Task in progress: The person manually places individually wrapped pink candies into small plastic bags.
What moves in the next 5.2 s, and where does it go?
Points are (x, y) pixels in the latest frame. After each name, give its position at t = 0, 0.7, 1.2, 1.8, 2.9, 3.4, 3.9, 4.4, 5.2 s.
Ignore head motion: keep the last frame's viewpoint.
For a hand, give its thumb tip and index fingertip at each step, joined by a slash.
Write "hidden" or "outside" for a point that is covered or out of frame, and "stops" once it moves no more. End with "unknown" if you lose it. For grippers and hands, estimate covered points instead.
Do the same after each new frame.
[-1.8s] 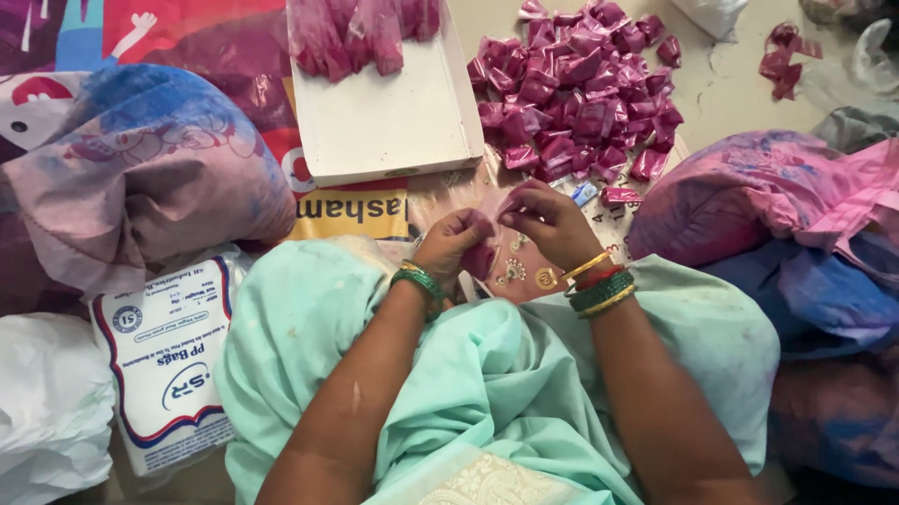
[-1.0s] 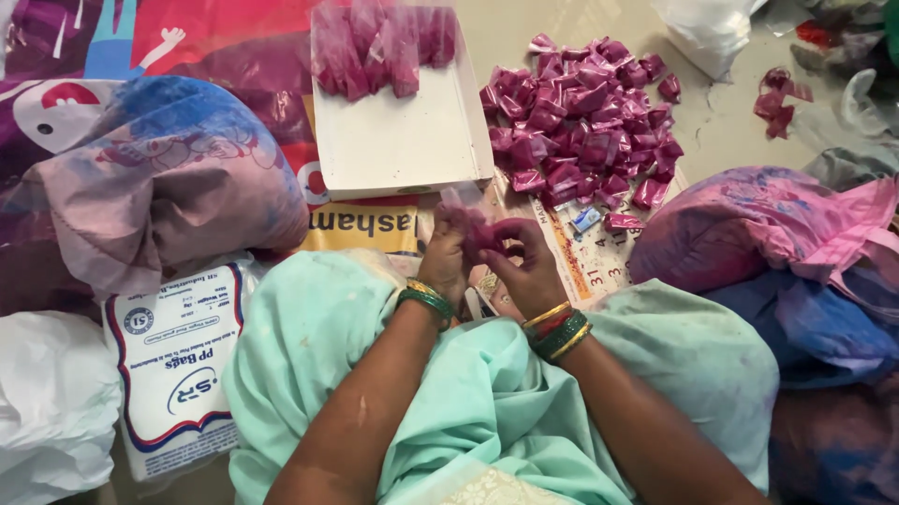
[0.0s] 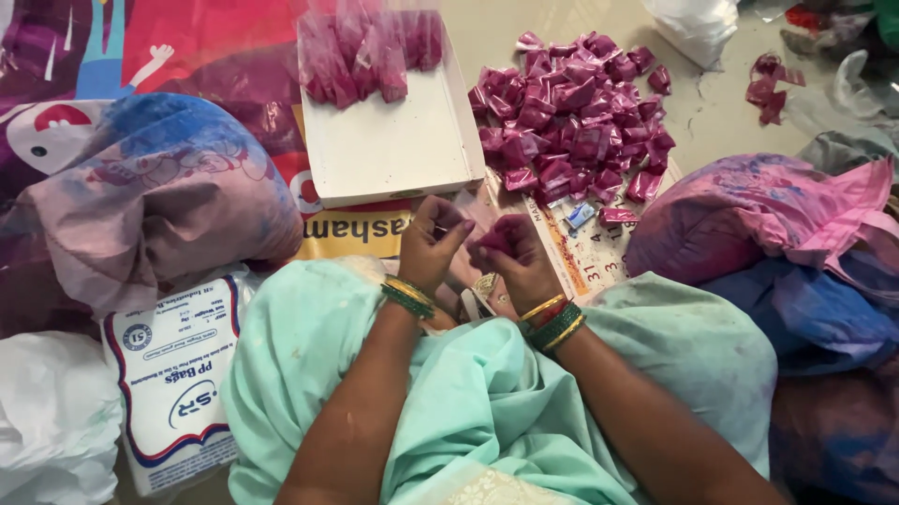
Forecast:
small plastic bag with pink contents: (487, 237) (483, 237) (486, 235) (485, 238) (472, 254) (468, 266) (480, 240) (479, 233) (476, 240)
left hand: (469, 222)/(457, 218) (457, 222)/(446, 204) (465, 223)/(447, 206) (470, 226)/(456, 216) (466, 214)/(452, 219) (475, 227)/(460, 228) (472, 239)/(450, 215) (480, 247)/(463, 227) (471, 238)/(467, 226)
right hand: (485, 251)/(495, 228) (478, 256)/(492, 228) (481, 255)/(492, 228) (478, 257)/(488, 231) (479, 257)/(479, 246) (479, 256)/(473, 246) (501, 229)/(493, 221) (501, 225)/(493, 217) (491, 238)/(490, 226)

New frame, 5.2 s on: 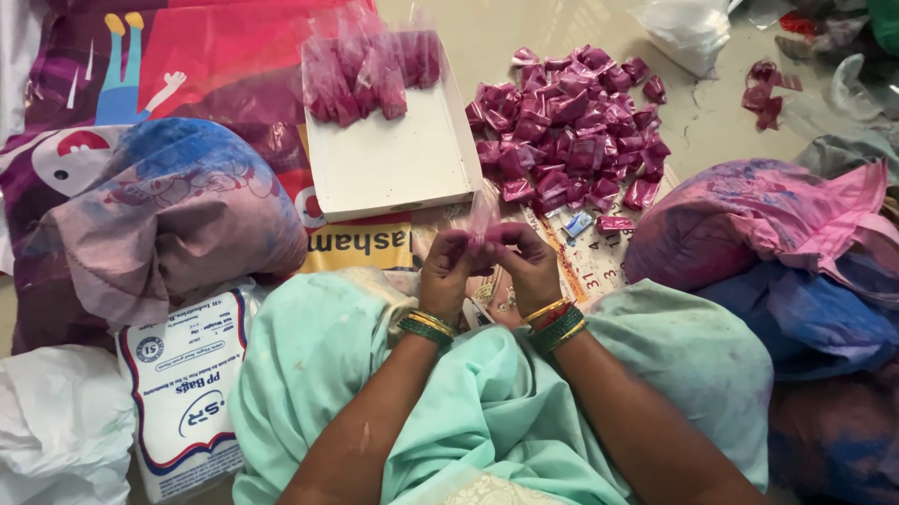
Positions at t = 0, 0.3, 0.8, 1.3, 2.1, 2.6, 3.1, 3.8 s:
small plastic bag with pink contents: (480, 250) (482, 251) (482, 254) (483, 258) (494, 284) (486, 290) (481, 285) (489, 287)
left hand: (475, 247)/(471, 236) (475, 246)/(474, 241) (472, 242)/(461, 233) (472, 245)/(471, 235) (490, 269)/(493, 260) (493, 273)/(495, 269) (485, 265)/(487, 261) (485, 258)/(489, 259)

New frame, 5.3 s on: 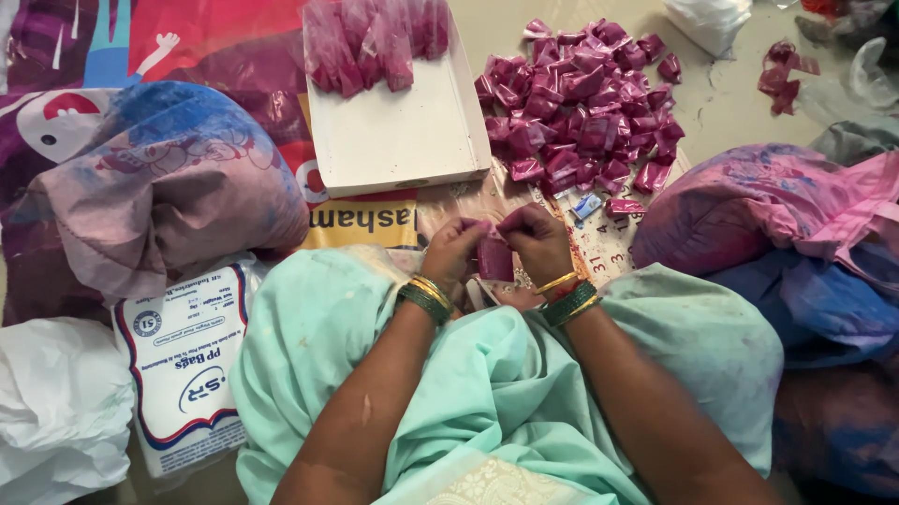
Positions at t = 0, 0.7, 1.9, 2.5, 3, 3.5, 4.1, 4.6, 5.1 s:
small plastic bag with pink contents: (494, 257) (491, 255) (519, 238) (496, 230) (492, 241) (494, 231) (501, 180) (500, 233) (487, 223)
left hand: (478, 229)/(481, 223) (490, 244)/(483, 237) (435, 216)/(427, 214) (456, 208)/(451, 199) (486, 234)/(490, 226) (449, 211)/(444, 205) (447, 216)/(444, 212) (451, 214)/(447, 207) (482, 215)/(481, 210)
right hand: (504, 234)/(504, 230) (497, 249)/(494, 241) (533, 228)/(530, 219) (514, 222)/(510, 213) (498, 225)/(496, 219) (509, 214)/(506, 212) (508, 202)/(503, 199) (496, 224)/(506, 218) (489, 213)/(490, 204)

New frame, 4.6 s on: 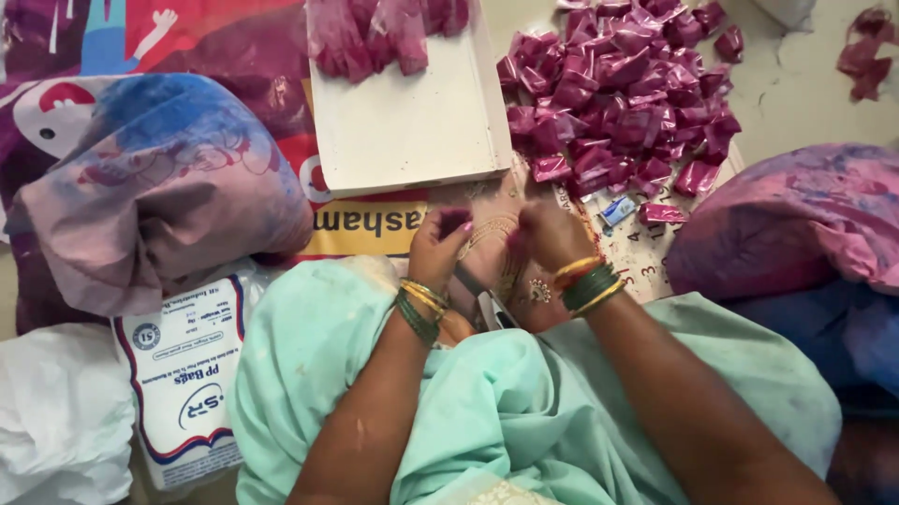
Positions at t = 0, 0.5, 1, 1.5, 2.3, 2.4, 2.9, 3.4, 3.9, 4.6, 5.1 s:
small plastic bag with pink contents: (518, 244) (503, 240) (503, 237) (508, 242) (499, 235) (499, 235) (500, 224) stops
left hand: (466, 223)/(462, 215) (497, 231)/(497, 224) (492, 223)/(493, 216) (500, 235)/(496, 230) (487, 219)/(486, 212) (489, 218)/(487, 213) (491, 218)/(490, 214) (494, 220)/(491, 219) (490, 216)/(486, 209) (489, 212)/(488, 204) (469, 199)/(489, 197)
right hand: (515, 235)/(525, 228) (506, 229)/(507, 219) (528, 223)/(526, 213) (523, 232)/(531, 229) (516, 216)/(515, 213) (516, 218)/(511, 208) (522, 219)/(523, 210) (518, 221)/(522, 215) (522, 216)/(518, 206) (514, 218)/(511, 200) (523, 218)/(519, 214)

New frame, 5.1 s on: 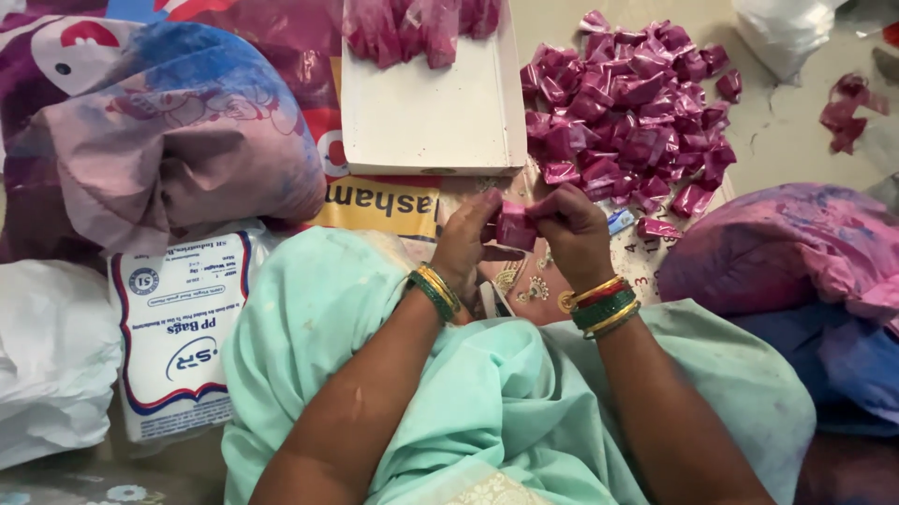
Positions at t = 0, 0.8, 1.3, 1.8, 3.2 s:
small plastic bag with pink contents: (515, 226) (515, 220) (504, 236) (482, 232) (531, 248)
metal stapler: (493, 302) (493, 302) (493, 302) hidden (563, 239)
left hand: (487, 196)/(504, 197) (505, 216)/(507, 211) (497, 222)/(498, 216) (469, 218)/(468, 216) (529, 248)/(525, 242)
right hand: (535, 220)/(534, 216) (515, 225)/(512, 208) (516, 228)/(521, 225) (480, 323)/(492, 299) (600, 192)/(584, 205)

